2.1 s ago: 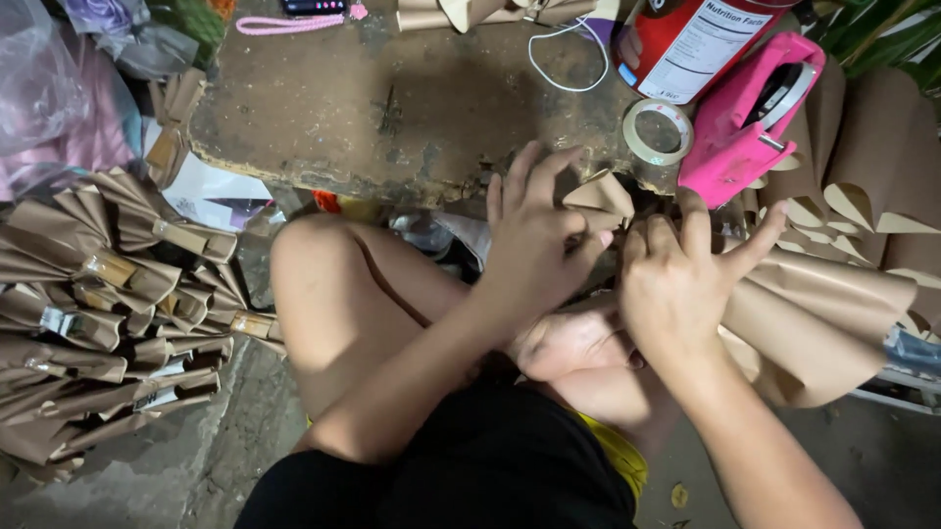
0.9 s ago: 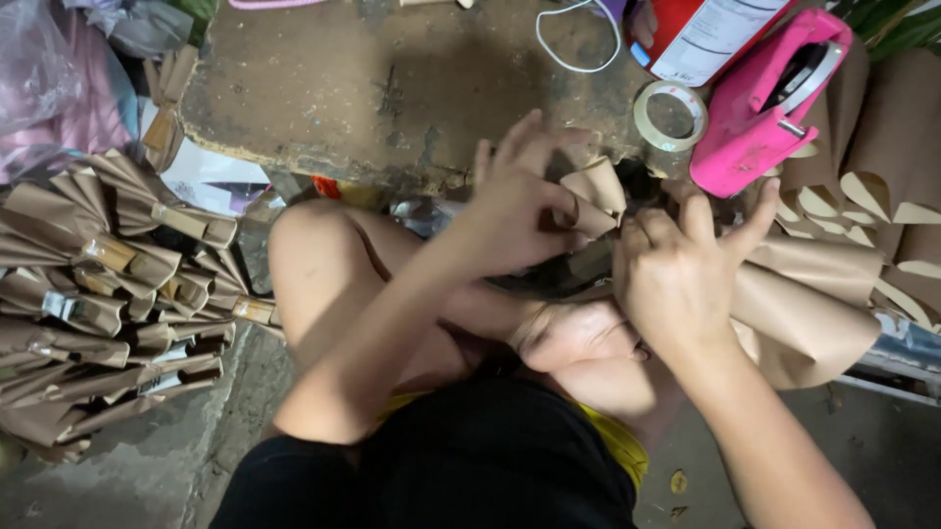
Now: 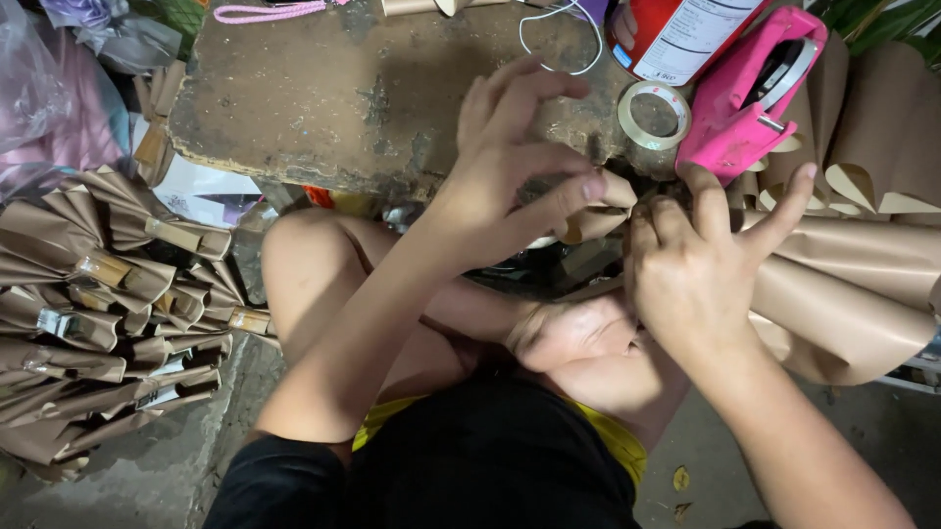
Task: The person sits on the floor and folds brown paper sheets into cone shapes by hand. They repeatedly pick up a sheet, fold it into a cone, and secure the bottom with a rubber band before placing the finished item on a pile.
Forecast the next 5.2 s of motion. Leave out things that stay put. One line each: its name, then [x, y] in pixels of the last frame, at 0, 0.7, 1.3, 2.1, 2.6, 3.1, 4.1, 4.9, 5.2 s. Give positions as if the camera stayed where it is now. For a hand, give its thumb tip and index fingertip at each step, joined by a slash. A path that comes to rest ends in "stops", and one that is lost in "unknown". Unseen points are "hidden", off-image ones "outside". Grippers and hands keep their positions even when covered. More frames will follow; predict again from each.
pleated brown paper cone wrapper: [772, 267] [774, 266] [742, 263] [748, 262] [757, 258] [745, 269] [722, 294] [783, 384] [779, 380]
left hand: [601, 193]/[588, 186] [611, 240]/[573, 235] [599, 238]/[584, 222] [590, 220]/[590, 173] [587, 219]/[584, 211] [583, 237]/[594, 220] [642, 242]/[609, 222] [759, 86]/[740, 83] [761, 100]/[747, 84]
right hand: [636, 211]/[647, 205] [631, 226]/[642, 209] [649, 226]/[667, 222] [655, 195]/[671, 195] [673, 195]/[685, 177] [662, 209]/[676, 197] [650, 255]/[660, 253] [760, 377]/[744, 363] [752, 377]/[740, 365]

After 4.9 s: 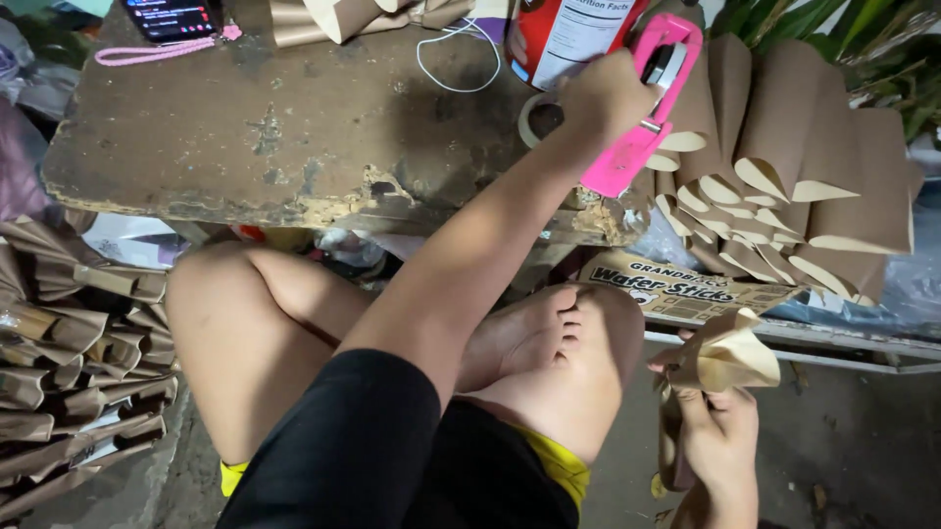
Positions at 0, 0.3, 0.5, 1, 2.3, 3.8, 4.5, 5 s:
pleated brown paper cone wrapper: [698, 385] [697, 380] [702, 381] [694, 384] [632, 355] [627, 343] [624, 344] [605, 344]
left hand: [651, 92]/[635, 90] [656, 105]/[644, 91] [679, 87]/[675, 53] [635, 154]/[624, 138] [608, 359]/[612, 325] [595, 342]/[592, 331] [596, 336]/[594, 332] [589, 327]/[581, 319]
right hand: [677, 380]/[661, 367] [673, 380]/[661, 368] [678, 384]/[665, 370] [673, 387]/[665, 377] [631, 354]/[622, 366] [617, 351]/[631, 340] [638, 335]/[649, 338] [610, 345]/[627, 332]

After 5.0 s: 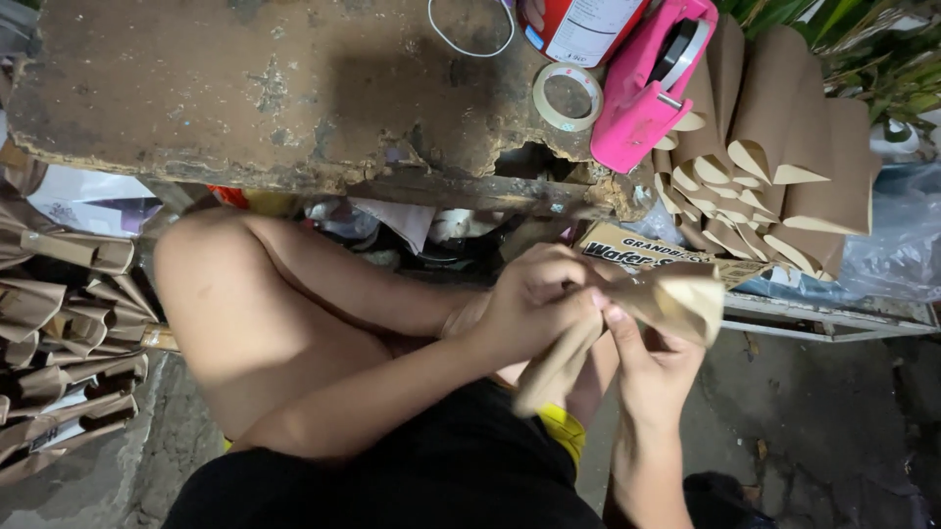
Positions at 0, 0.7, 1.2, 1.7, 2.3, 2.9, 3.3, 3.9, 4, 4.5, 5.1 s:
pleated brown paper cone wrapper: [610, 313] [586, 337] [603, 297] [628, 289] [619, 297] [603, 269] [583, 291] [602, 307] [605, 312] [568, 330] [571, 309]
left hand: [601, 296]/[592, 289] [588, 285]/[584, 277] [586, 271]/[584, 270] [602, 291]/[604, 286] [597, 328]/[591, 308] [579, 294]/[583, 282] [581, 294]/[578, 264] [587, 290]/[583, 264] [591, 293]/[579, 230] [569, 304]/[582, 295] [565, 286]/[555, 292]
right hand: [611, 314]/[627, 302] [632, 295]/[627, 295] [593, 287]/[617, 295] [618, 290]/[631, 287] [616, 329]/[626, 326] [580, 338]/[591, 288] [599, 317]/[597, 277] [603, 303]/[633, 280] [598, 308]/[638, 282] [579, 315]/[610, 298] [580, 311]/[676, 300]

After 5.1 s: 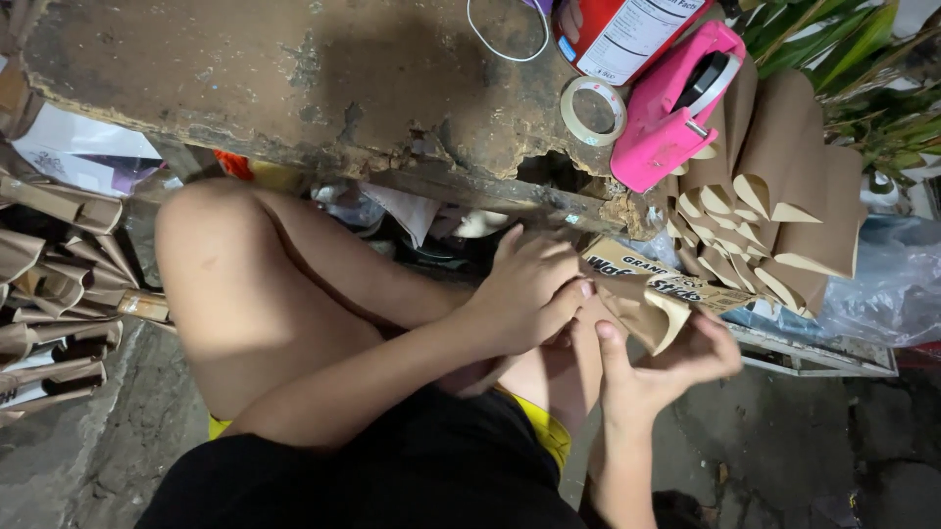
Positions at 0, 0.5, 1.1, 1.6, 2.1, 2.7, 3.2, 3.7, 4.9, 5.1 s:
pleated brown paper cone wrapper: [588, 316] [546, 326] [566, 331] [576, 299] [562, 321] [556, 310] [561, 327] [551, 335] [541, 315] [542, 314]
left hand: [586, 292]/[572, 297] [596, 302]/[577, 304] [604, 312]/[605, 311] [601, 289]/[593, 277] [585, 300]/[578, 298] [582, 288]/[572, 289] [591, 317]/[580, 317] [594, 324]/[583, 319] [571, 297]/[561, 286] [572, 295]/[560, 285]
right hand: [598, 318]/[692, 316] [629, 314]/[693, 304] [694, 321]/[713, 340] [601, 329]/[637, 327] [614, 328]/[619, 302] [613, 327]/[650, 327] [693, 339]/[677, 319] [640, 347]/[632, 336] [668, 317]/[661, 298] [638, 320]/[639, 315]

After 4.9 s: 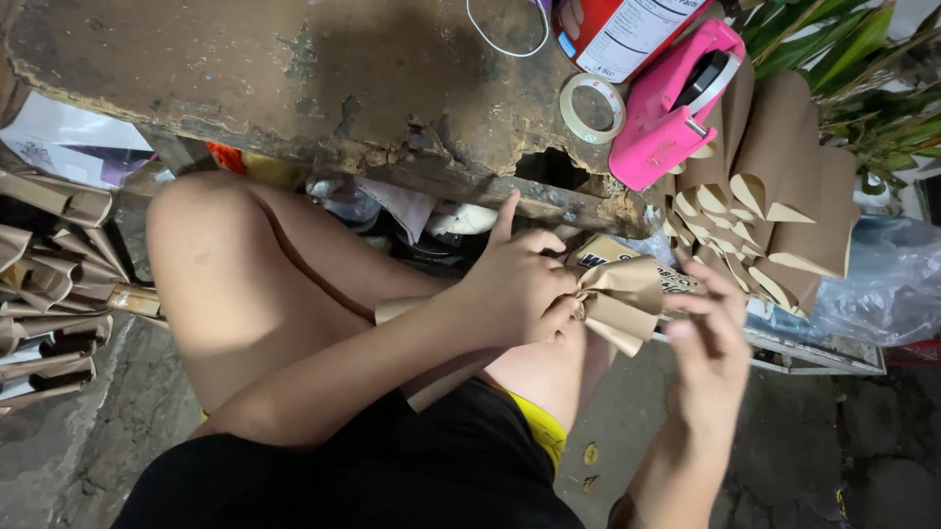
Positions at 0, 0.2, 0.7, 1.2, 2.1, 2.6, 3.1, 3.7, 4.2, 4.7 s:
pleated brown paper cone wrapper: [544, 316] [544, 315] [559, 320] [564, 259] [557, 261] [537, 239] [535, 244] [361, 40] hidden hidden
left hand: [575, 298]/[564, 287] [575, 296]/[563, 286] [582, 307]/[570, 295] [540, 219]/[547, 214] [525, 202]/[545, 192] [486, 190]/[512, 181] [487, 184]/[499, 174] outside unknown
right hand: [673, 319]/[665, 301] [642, 322]/[643, 317] [643, 298]/[641, 304] [657, 311]/[668, 291] [639, 353]/[635, 333] [587, 341]/[597, 319] [623, 303]/[613, 307] [371, 359]/[357, 366] [367, 379]/[340, 347] [356, 366]/[350, 367]

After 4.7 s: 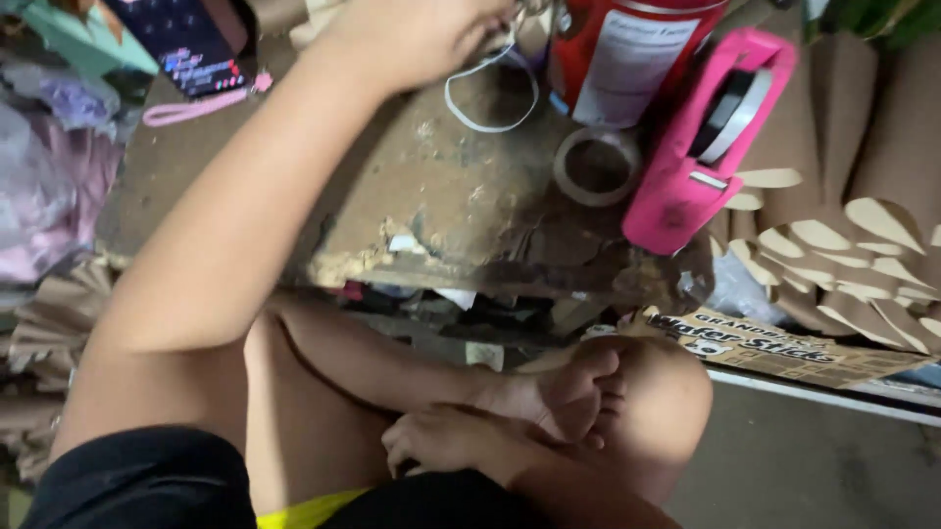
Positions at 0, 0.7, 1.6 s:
pleated brown paper cone wrapper: hidden [475, 118] [448, 104]
left hand: [486, 20]/[498, 14] [373, 405]/[366, 396] [466, 183]/[478, 89]
right hand: [407, 477]/[402, 478] [400, 390]/[417, 386] [400, 391]/[410, 387]

